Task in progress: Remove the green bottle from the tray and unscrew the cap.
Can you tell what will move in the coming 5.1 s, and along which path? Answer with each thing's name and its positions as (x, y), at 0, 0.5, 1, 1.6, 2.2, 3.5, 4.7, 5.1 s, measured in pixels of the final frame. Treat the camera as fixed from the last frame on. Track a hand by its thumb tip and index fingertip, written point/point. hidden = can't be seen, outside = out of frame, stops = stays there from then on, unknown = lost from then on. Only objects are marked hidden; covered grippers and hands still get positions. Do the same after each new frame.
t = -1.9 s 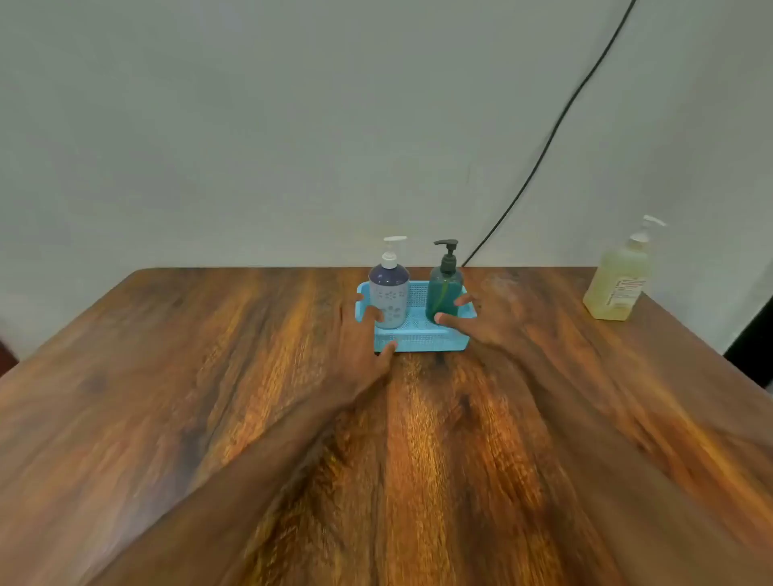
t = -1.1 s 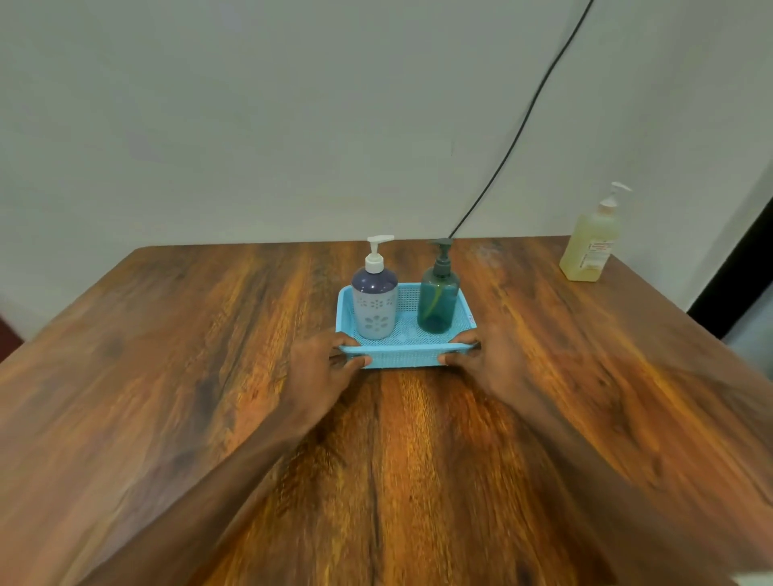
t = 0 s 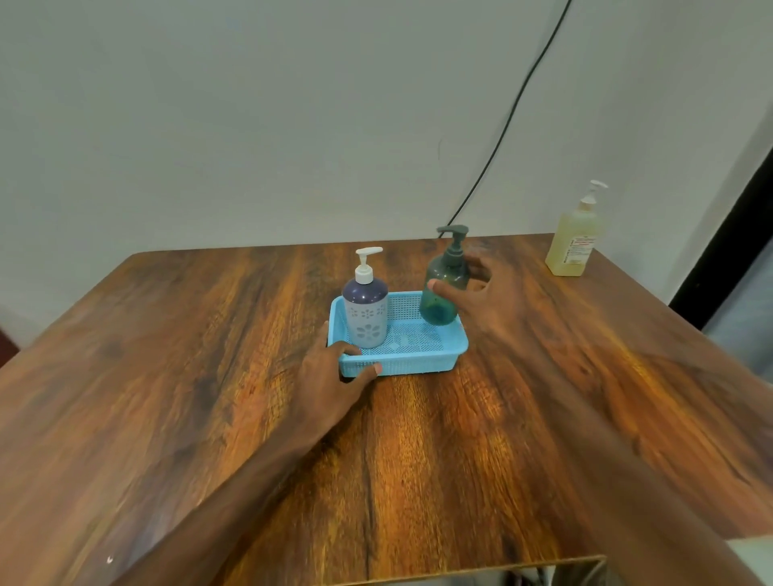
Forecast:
dark green bottle: (443, 291) (497, 376) (498, 389) (507, 388) (502, 384) (500, 387) stops
green pump cap with yellow tube: (455, 244) (508, 328) (507, 340) (506, 345) (507, 341) (507, 339) (539, 306) (627, 238)
left hand: (380, 365)/(360, 345) (433, 379)/(436, 367) (509, 363)/(488, 333) (528, 359)/(510, 343) (516, 358)/(516, 343) (517, 356)/(506, 336) (540, 400)/(514, 353) (539, 400)/(506, 347)
right hand: (431, 286)/(454, 258) (484, 377)/(505, 328) (478, 398)/(509, 347) (482, 402)/(499, 358) (489, 400)/(500, 351) (481, 403)/(503, 348) (528, 318)/(533, 293) (622, 234)/(616, 229)

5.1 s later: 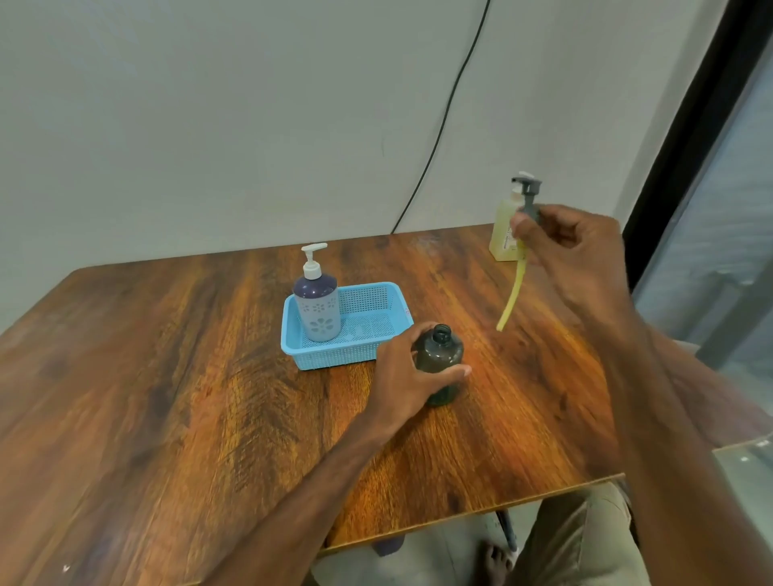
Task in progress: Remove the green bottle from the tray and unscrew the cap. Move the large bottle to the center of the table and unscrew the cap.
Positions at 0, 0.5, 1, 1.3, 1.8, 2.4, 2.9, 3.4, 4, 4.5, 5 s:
green pump cap with yellow tube: (527, 217) (476, 372) stops
large pale yellow bottle: (505, 232) (505, 232) (505, 232) (505, 232) (505, 232) (505, 232) (510, 225) (511, 232) (520, 270) (538, 373) (553, 379)
white pump cap with tube: (518, 185) (518, 185) (518, 185) (518, 185) (518, 185) (518, 185) (520, 183) (521, 185) (537, 206) (561, 309) (576, 322)
left hand: (472, 368)/(443, 324) (470, 368)/(442, 327) (472, 369)/(441, 325) (474, 364)/(435, 316) (463, 270)/(463, 271) (469, 298)/(464, 277) (467, 299)/(464, 277) (467, 300)/(463, 277) (444, 269)/(430, 278) (438, 374)/(430, 381) (561, 372)/(541, 328)
right hand: (519, 214)/(516, 210) (466, 373)/(477, 381) (468, 370)/(479, 380) (476, 355)/(482, 371) (494, 309)/(496, 316) (496, 260)/(511, 250) (486, 231)/(523, 226) (495, 236)/(520, 233) (501, 283)/(531, 261) (517, 386)/(554, 351) (524, 392)/(557, 354)

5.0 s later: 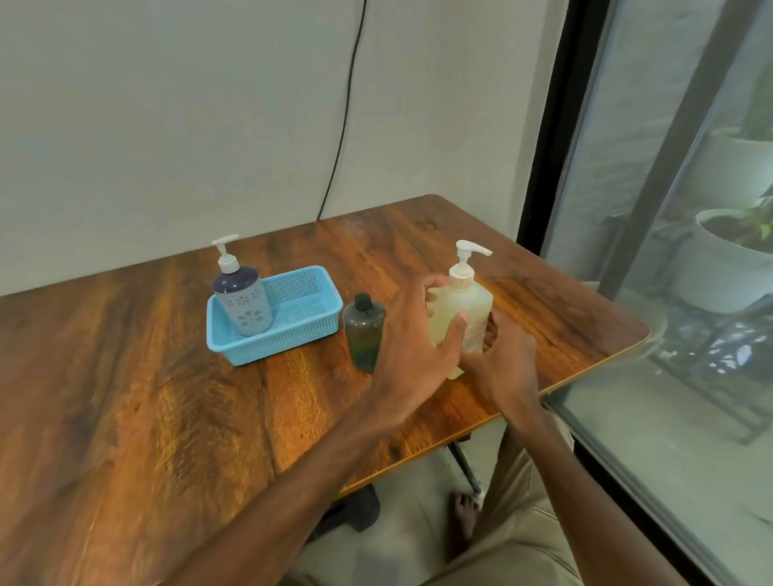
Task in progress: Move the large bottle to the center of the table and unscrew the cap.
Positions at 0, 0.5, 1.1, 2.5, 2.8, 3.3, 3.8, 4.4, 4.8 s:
white pump cap with tube: (463, 265) (455, 259) (457, 260) (453, 260) (453, 260) (453, 260) (453, 258) (464, 239) (456, 245)
left hand: (466, 314)/(445, 279) (461, 272)/(452, 256) (488, 268)/(442, 274) (474, 278)/(446, 265) (492, 263)/(455, 264) (476, 315)/(444, 272) stops
right hand: (440, 339)/(466, 301) (430, 325)/(457, 270) (429, 334)/(460, 285) (428, 335)/(459, 279) (428, 337)/(458, 289) (486, 315)/(474, 272) (449, 277)/(461, 245) (465, 260)/(464, 227) (459, 262)/(456, 235)

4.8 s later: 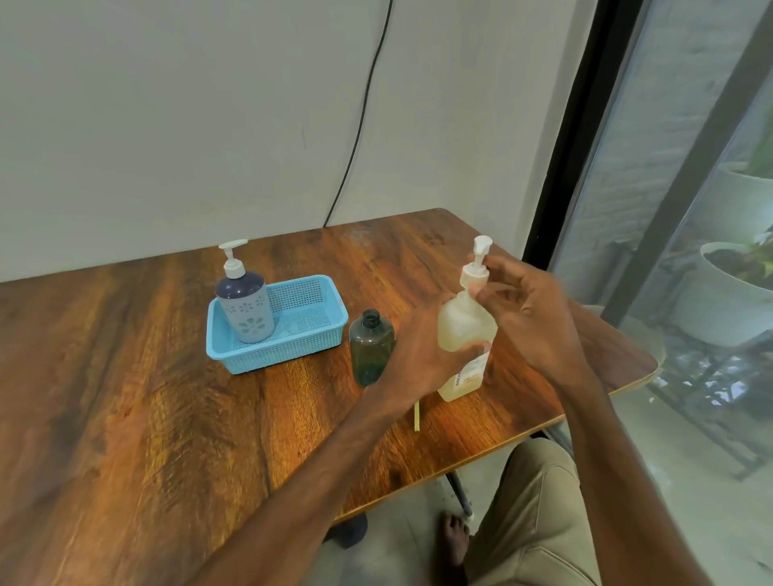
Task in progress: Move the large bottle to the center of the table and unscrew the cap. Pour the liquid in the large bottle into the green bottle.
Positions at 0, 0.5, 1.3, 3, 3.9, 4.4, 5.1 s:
large pale yellow bottle: (465, 344) (465, 345) (465, 346) (465, 344) (459, 344) (450, 340) (440, 349)
white pump cap with tube: (476, 271) (474, 276) (488, 239) (492, 380) hidden hidden (482, 387)
left hand: (485, 343)/(455, 294) (484, 344)/(455, 295) (481, 343)/(452, 291) (487, 344)/(456, 290) (391, 359)/(356, 316) (400, 352)/(372, 305) (398, 372)/(380, 320)
right hand: (475, 286)/(473, 258) (474, 290)/(472, 262) (484, 254)/(488, 218) (483, 316)/(482, 315) (433, 347)/(480, 313) (428, 350)/(469, 306) (422, 373)/(444, 317)

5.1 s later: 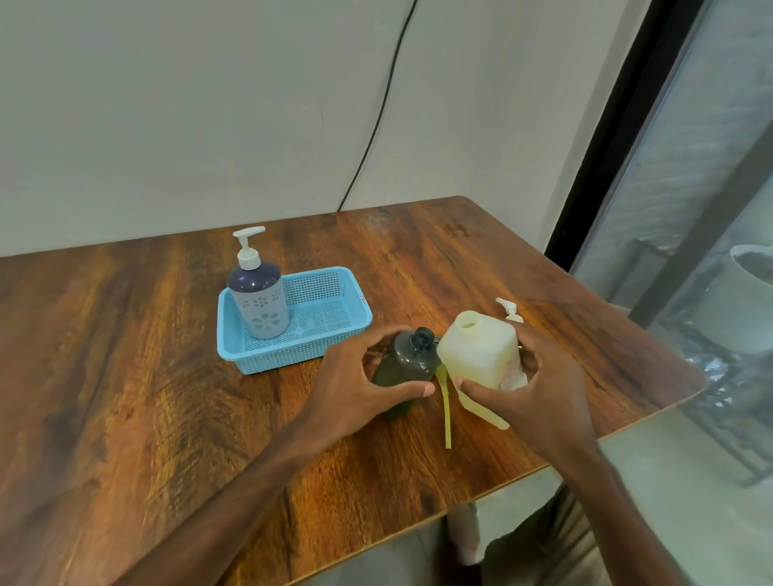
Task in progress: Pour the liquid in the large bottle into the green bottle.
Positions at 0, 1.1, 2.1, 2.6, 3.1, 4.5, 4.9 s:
large pale yellow bottle: (483, 362) (481, 359) (480, 340) (476, 336) stops
right hand: (462, 389)/(487, 327) (470, 400)/(480, 329) (475, 381)/(484, 307) (476, 372)/(482, 303) (475, 371)/(478, 300) (478, 367)/(477, 298) (478, 363)/(472, 293)

